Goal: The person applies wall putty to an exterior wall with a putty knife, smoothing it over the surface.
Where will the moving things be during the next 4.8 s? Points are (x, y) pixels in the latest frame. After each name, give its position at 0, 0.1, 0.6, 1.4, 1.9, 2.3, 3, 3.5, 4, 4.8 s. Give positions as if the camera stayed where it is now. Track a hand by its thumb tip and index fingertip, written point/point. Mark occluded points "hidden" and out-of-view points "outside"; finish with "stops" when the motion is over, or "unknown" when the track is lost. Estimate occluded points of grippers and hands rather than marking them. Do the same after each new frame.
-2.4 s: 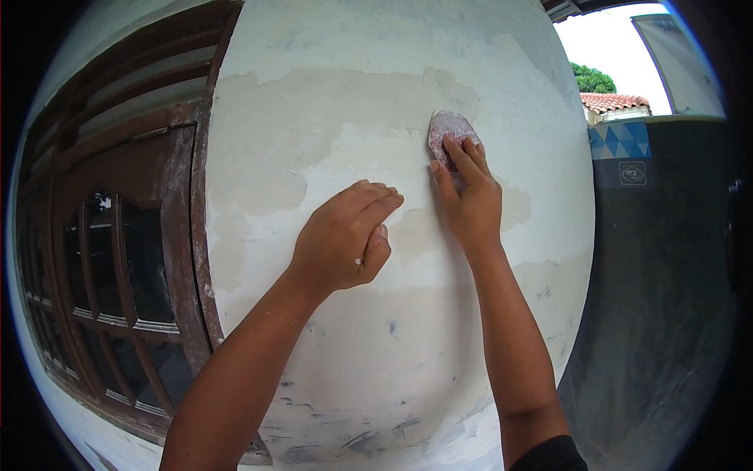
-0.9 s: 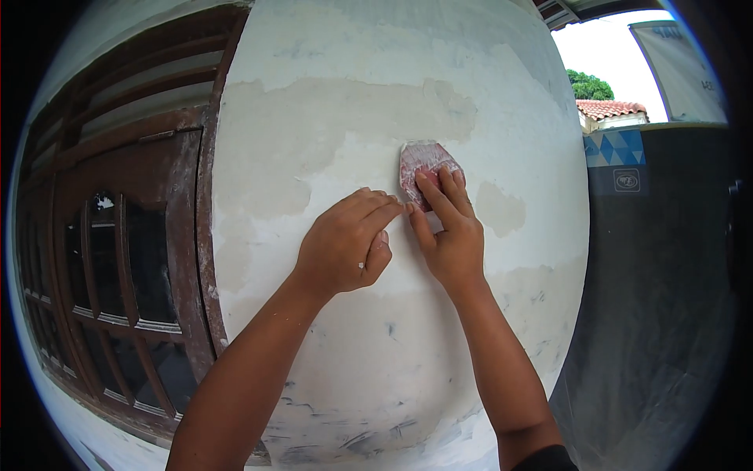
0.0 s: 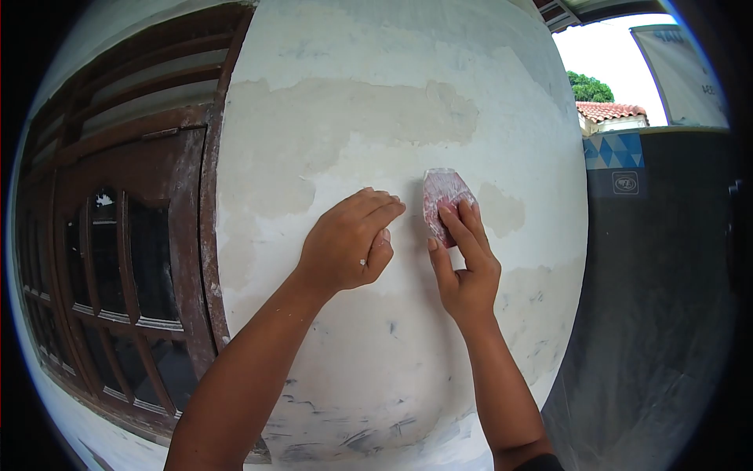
red plastic putty scraper: (447, 204) (468, 235) (503, 393) outside outside outside outside outside (511, 455) (463, 182)
left hand: (373, 235)/(398, 207) (373, 235)/(398, 207) (393, 436)/(417, 405) outside outside unknown
right hand: (432, 243)/(444, 210) (453, 275)/(467, 241) (518, 412)/(509, 397) outside outside outside outside outside (517, 458)/(507, 452) (475, 209)/(466, 189)

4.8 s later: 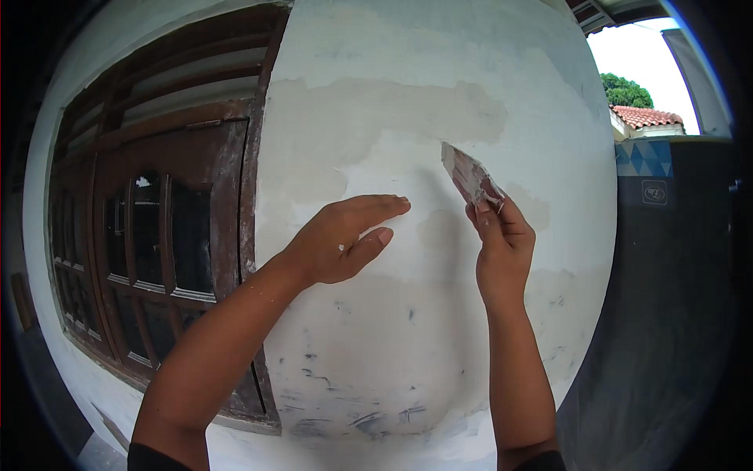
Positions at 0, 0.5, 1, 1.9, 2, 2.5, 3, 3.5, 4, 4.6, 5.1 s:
red plastic putty scraper: (472, 178) (442, 161) (443, 179) (452, 172) (449, 171) (435, 166) (441, 180) (453, 177) (452, 160) (450, 183) (446, 186)
right hand: (482, 204)/(475, 185) (446, 194)/(449, 160) (444, 211)/(448, 177) (453, 206)/(456, 172) unknown

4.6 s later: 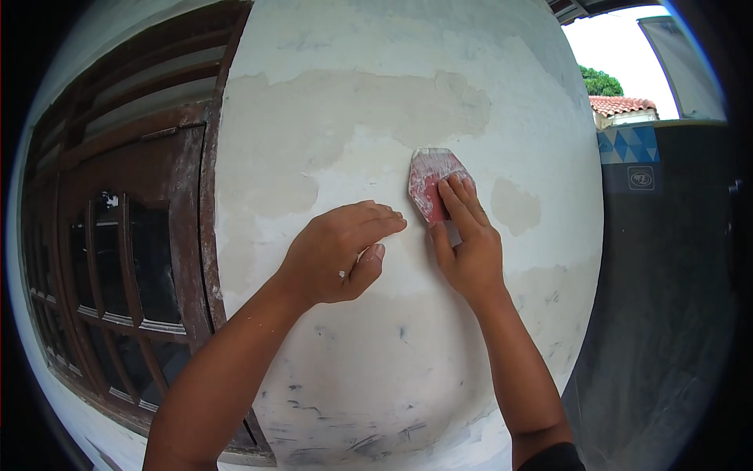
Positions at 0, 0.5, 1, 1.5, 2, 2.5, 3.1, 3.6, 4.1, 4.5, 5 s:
red plastic putty scraper: (437, 183) (433, 186) (427, 167) (420, 157) (418, 173) (434, 188) (429, 162) (424, 140) (428, 149) (422, 158) (430, 177)
right hand: (440, 220)/(444, 179) (435, 222)/(438, 182) (430, 211)/(432, 168) (430, 204)/(430, 160) (426, 217)/(425, 176) (436, 226)/(439, 183) unknown

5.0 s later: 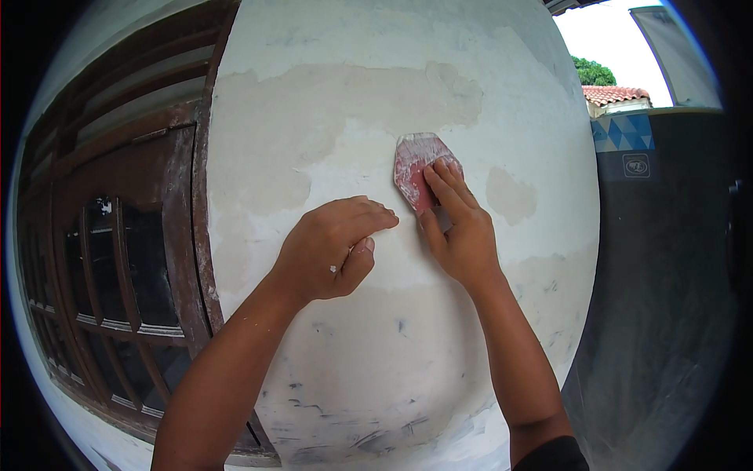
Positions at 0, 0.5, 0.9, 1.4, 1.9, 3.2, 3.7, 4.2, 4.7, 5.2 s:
red plastic putty scraper: (424, 168) (441, 199) (495, 345) (520, 441) outside outside outside outside outside outside
left hand: (358, 243)/(390, 223) (356, 244)/(388, 224) (373, 357)/(397, 304) outside outside outside unknown
right hand: (431, 215)/(432, 171) (445, 241)/(448, 201) (509, 374)/(496, 361) (540, 438)/(529, 436) outside outside outside outside outside outside

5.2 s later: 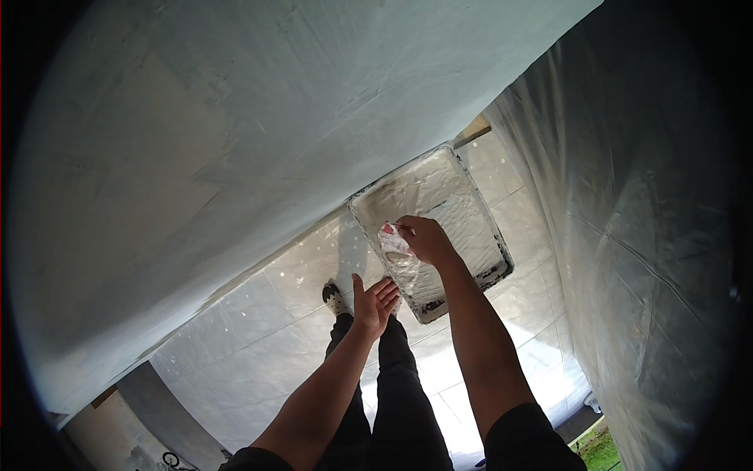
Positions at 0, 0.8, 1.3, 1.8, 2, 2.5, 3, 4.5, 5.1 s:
red plastic putty scraper: (395, 238) (419, 267) (402, 253) (424, 280) (407, 296) (420, 319) (425, 294) (445, 325) hidden
left hand: (350, 273)/(390, 279) (350, 273)/(390, 278) (352, 272)/(390, 278) (352, 269)/(389, 277) (347, 265)/(390, 276) (346, 264)/(387, 276) (349, 271)/(390, 281) (263, 338)/(343, 312) unknown
right hand: (401, 230)/(399, 224) (425, 258)/(422, 253) (410, 246)/(408, 238) (425, 302)/(422, 285) (400, 319)/(400, 301) (427, 339)/(426, 327) (440, 301)/(442, 290) (475, 340)/(454, 303) unknown

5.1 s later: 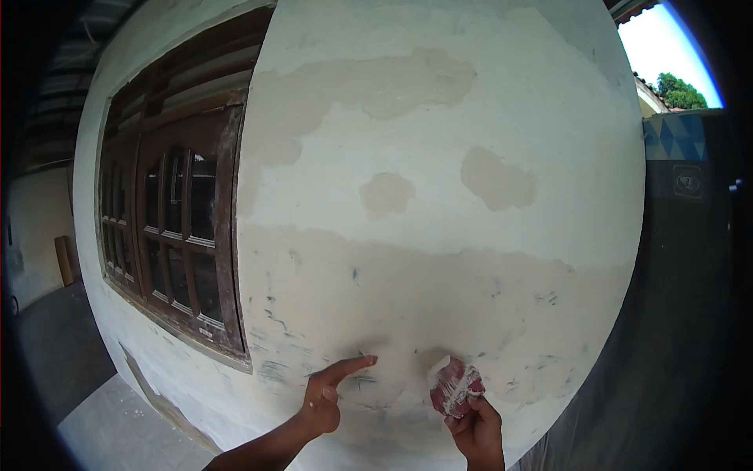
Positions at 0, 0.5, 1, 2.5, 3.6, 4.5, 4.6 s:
red plastic putty scraper: (455, 387) (355, 171) (333, 134) (346, 159) (341, 145) (350, 136) (354, 139)
left hand: (329, 386)/(368, 359) (267, 215)/(287, 192) (286, 224)/(303, 207) (286, 218)/(299, 211) stops
right hand: (472, 399)/(463, 385) (369, 197)/(369, 177) (340, 163)/(341, 130) (343, 195)/(342, 160) (340, 185)/(337, 150) (350, 178)/(346, 142) (353, 178)/(350, 143)

